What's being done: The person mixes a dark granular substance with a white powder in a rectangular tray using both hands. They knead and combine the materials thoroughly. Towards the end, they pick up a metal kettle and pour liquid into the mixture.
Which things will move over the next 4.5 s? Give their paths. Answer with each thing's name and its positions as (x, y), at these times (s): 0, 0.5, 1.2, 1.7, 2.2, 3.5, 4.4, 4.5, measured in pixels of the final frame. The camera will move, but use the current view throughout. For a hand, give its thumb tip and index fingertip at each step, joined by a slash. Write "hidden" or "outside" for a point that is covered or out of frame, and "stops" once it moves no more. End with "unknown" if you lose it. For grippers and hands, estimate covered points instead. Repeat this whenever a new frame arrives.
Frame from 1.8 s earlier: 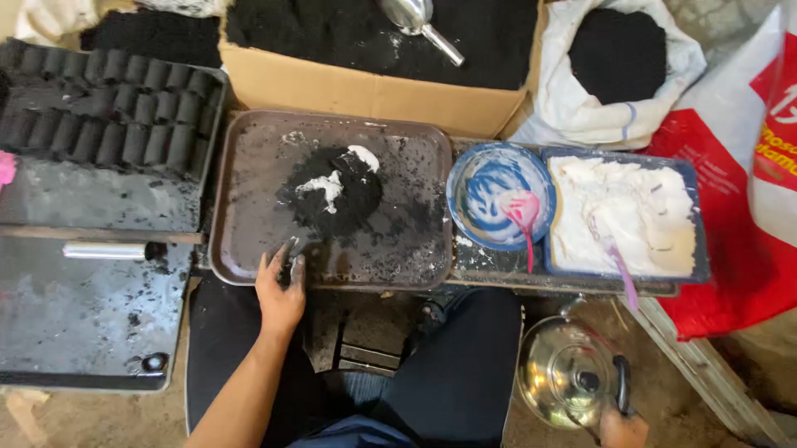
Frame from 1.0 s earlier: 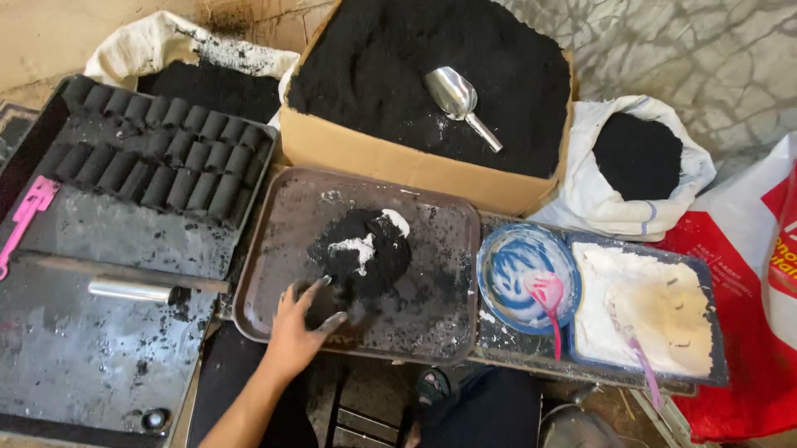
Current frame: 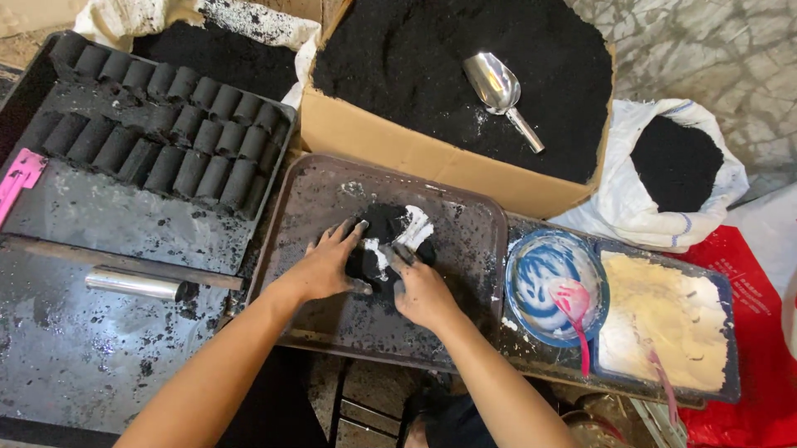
mound of black granular mixture: (387, 249) (392, 248) (395, 255) (395, 251) (393, 258) (406, 257) (396, 252) (390, 250)
left hand: (365, 293)/(364, 224) (369, 283)/(379, 229) (379, 239)/(399, 214) (366, 286)/(367, 223) (379, 292)/(381, 230) (404, 267)/(416, 229) (385, 275)/(383, 233) (380, 275)/(371, 232)
right hand: (401, 290)/(388, 260) (394, 297)/(393, 257) (412, 239)/(405, 226) (428, 235)/(419, 221) (411, 271)/(401, 261) (426, 238)/(428, 231) (409, 233)/(407, 216) (400, 232)/(390, 221)

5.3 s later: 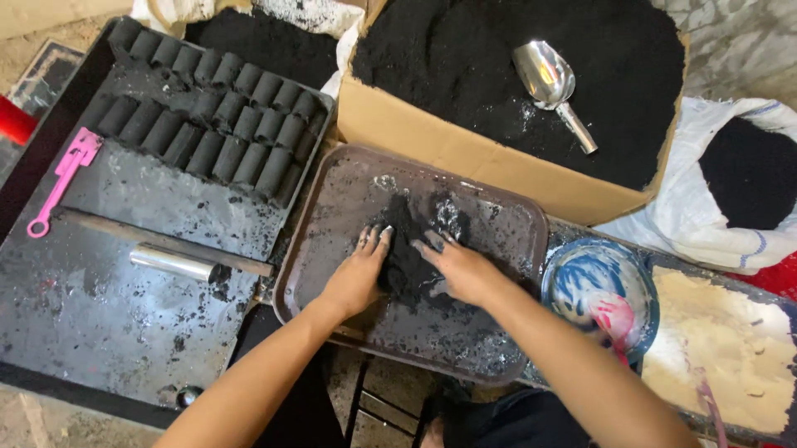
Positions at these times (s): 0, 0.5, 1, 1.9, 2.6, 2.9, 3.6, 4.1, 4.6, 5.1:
mound of black granular mixture: (403, 255) (422, 246) (427, 245) (413, 259) (405, 280) (407, 266) (425, 256) (425, 256) (414, 249) (417, 249)
left hand: (381, 293)/(385, 230) (396, 240)/(417, 208) (408, 294)/(412, 223) (402, 281)/(409, 224) (385, 315)/(404, 244) (387, 273)/(406, 234) (419, 283)/(426, 238) (393, 260)/(411, 241) (387, 298)/(371, 243) (396, 286)/(388, 218)
right hand: (433, 294)/(420, 249) (433, 260)/(430, 224) (429, 275)/(450, 255) (437, 252)/(433, 237) (410, 313)/(413, 272) (425, 290)/(420, 252) (423, 247)/(440, 232) (452, 246)/(458, 238) (435, 280)/(445, 264) (448, 258)/(452, 248)

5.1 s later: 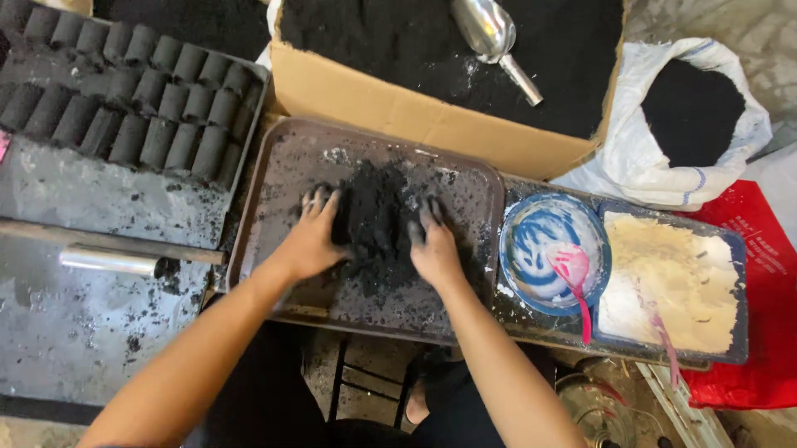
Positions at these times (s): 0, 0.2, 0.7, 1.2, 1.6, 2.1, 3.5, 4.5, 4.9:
mound of black granular mixture: (375, 221) (377, 225) (372, 220) (366, 236) (365, 246) (376, 229) (382, 224) (376, 228) (367, 229)
left hand: (357, 261)/(342, 193) (378, 247)/(366, 184) (355, 193)/(362, 177) (335, 278)/(339, 213) (345, 290)/(352, 215) (352, 219)/(370, 194) (381, 245)/(361, 187) (342, 231)/(323, 185) (328, 298)/(328, 220)
right hand: (407, 227)/(411, 217) (388, 213)/(393, 206) (395, 189)/(400, 180) (363, 205)/(362, 195) (385, 284)/(373, 228) (404, 228)/(385, 203) (371, 243)/(378, 226) (412, 232)/(410, 217) (397, 272)/(393, 233)

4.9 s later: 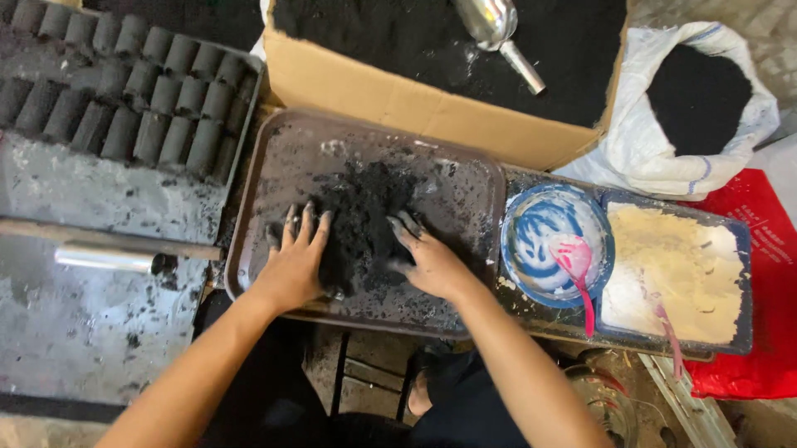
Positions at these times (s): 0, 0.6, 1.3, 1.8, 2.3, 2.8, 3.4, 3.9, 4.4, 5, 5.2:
mound of black granular mixture: (366, 224) (369, 211) (368, 215) (354, 214) (344, 219) (369, 223) (362, 229) (360, 228) (362, 230) (372, 234) (367, 227)
left hand: (327, 295)/(326, 216) (339, 256)/(328, 176) (342, 271)/(338, 180) (316, 273)/(310, 182) (331, 260)/(311, 186) (340, 262)/(325, 186) (325, 282)/(321, 200) (323, 281)/(318, 200) (323, 281)/(321, 203) (359, 282)/(337, 203) (362, 275)/(348, 197)
right hand: (397, 268)/(392, 227) (409, 227)/(414, 199) (386, 188)/(392, 172) (392, 189)/(394, 179) (358, 201)/(348, 191) (413, 188)/(413, 177) (402, 198)/(399, 179) (405, 209)/(401, 192) (409, 200)/(408, 190) (403, 254)/(416, 241) (377, 231)/(389, 215)

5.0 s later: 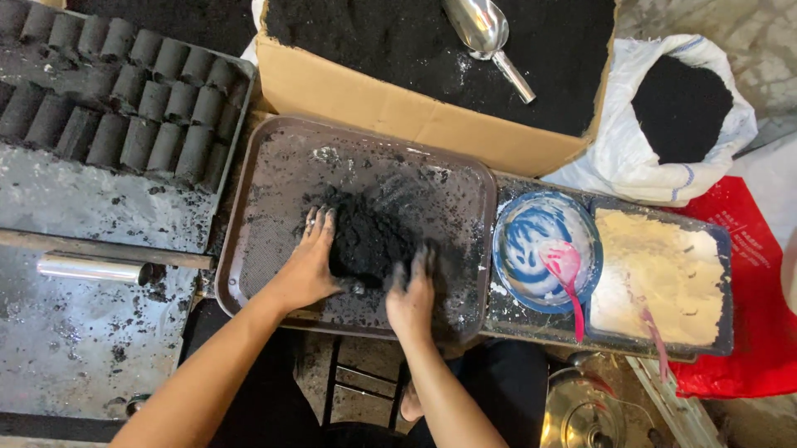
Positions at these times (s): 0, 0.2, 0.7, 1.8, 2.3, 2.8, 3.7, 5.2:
left hand: (353, 290)/(331, 211) (356, 283)/(342, 205) (356, 269)/(350, 194) (333, 214)/(353, 193) (349, 222)/(349, 191) (343, 214)/(350, 199) (330, 220)/(336, 203) (319, 231)/(337, 219)
right hand: (398, 262)/(411, 248) (372, 239)/(383, 223) (370, 237)/(370, 206) (401, 219)/(392, 192) (382, 215)/(398, 195) (385, 221)/(384, 215) (389, 227)/(391, 209) (385, 233)/(384, 210)

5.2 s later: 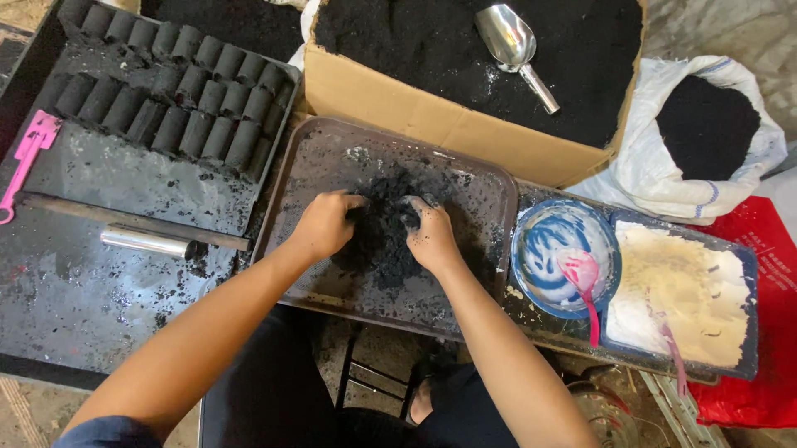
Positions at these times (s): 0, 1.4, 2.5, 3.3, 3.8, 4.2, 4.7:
mound of black granular mixture: (382, 230) (398, 220) (383, 237) (382, 224) (383, 227) (383, 224) (378, 232)
left hand: (351, 218)/(368, 208) (389, 222)/(378, 176) (362, 269)/(367, 201) (351, 213)/(363, 180) (369, 217)/(369, 185) (360, 209)/(369, 203) (355, 208)/(369, 200)
right hand: (410, 224)/(411, 204) (425, 205)/(440, 185) (405, 257)/(382, 213) (413, 225)/(408, 200) (392, 219)/(411, 199) (405, 205)/(413, 192) (412, 220)/(406, 202)

